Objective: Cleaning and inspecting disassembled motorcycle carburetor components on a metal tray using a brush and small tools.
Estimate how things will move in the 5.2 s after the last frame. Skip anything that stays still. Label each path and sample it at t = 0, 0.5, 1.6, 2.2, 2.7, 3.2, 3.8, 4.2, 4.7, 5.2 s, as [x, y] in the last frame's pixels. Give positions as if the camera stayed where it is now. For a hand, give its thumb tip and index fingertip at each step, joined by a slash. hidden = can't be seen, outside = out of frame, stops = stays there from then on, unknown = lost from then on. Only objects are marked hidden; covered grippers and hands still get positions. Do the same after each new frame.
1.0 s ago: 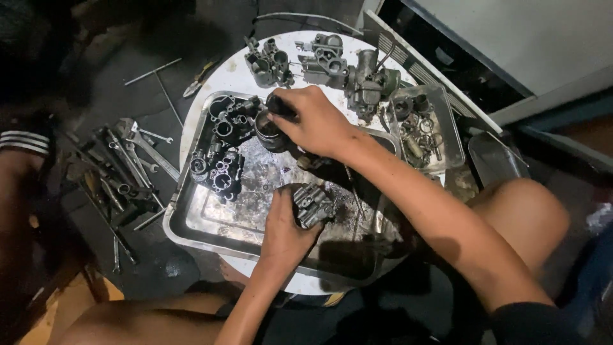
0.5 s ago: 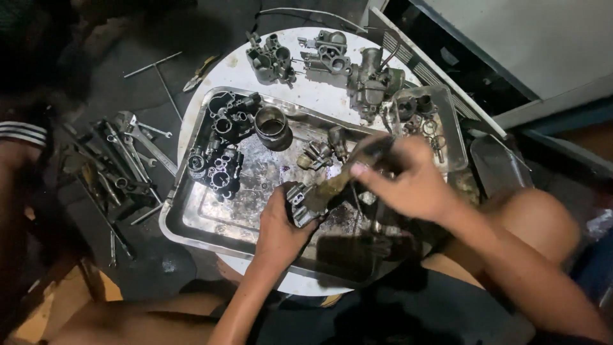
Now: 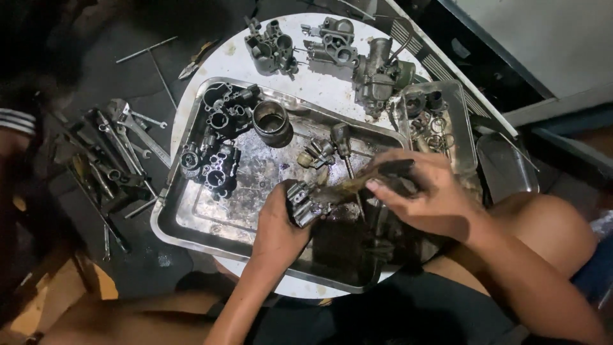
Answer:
paint brush with dark handle: [362, 182] [366, 193] [349, 202] [336, 204] [338, 201] [337, 202] [347, 182] [348, 180] [345, 166] [349, 164]
grey metal carburetor body: [306, 203] [303, 203] [291, 204] [296, 206] stops
left hand: [318, 215]/[298, 187] [319, 218]/[293, 187] [297, 231]/[273, 192] [293, 233]/[274, 196] [298, 234]/[282, 194] [296, 237]/[274, 195] [297, 238]/[278, 191] [301, 230]/[275, 194] [294, 235]/[283, 189] [308, 244]/[281, 180]
right hand: [372, 188]/[372, 173] [371, 201]/[373, 191] [363, 208]/[354, 208] [345, 207]/[339, 207] [346, 206]/[337, 201] [340, 210]/[342, 203] [350, 186]/[354, 180] [355, 183]/[352, 180] [348, 169]/[355, 175] [352, 166]/[352, 165]

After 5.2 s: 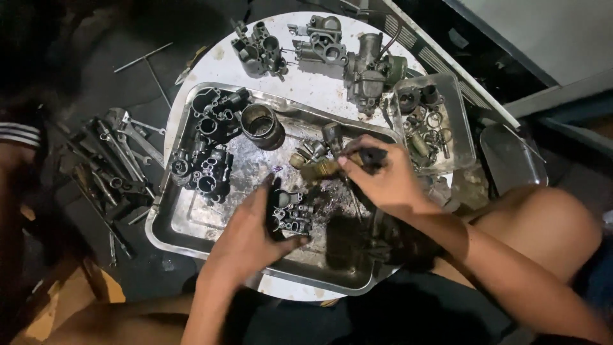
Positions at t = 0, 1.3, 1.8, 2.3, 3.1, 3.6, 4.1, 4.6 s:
paint brush with dark handle: [340, 165] [255, 111] [318, 188] [313, 198] [313, 204] [313, 207] [323, 196] [327, 167]
left hand: [302, 247]/[273, 184] [293, 237]/[270, 210] [290, 241]/[267, 213] [289, 244]/[267, 212] [295, 238]/[272, 209] [299, 240]/[269, 206] [293, 243]/[268, 208] [299, 238]/[267, 200]
right hand: [343, 167]/[343, 165] [249, 127]/[256, 129] [327, 197]/[325, 188] [305, 211]/[299, 206] [306, 219]/[302, 199] [304, 219]/[298, 205] [316, 215]/[305, 204] [332, 171]/[333, 175]

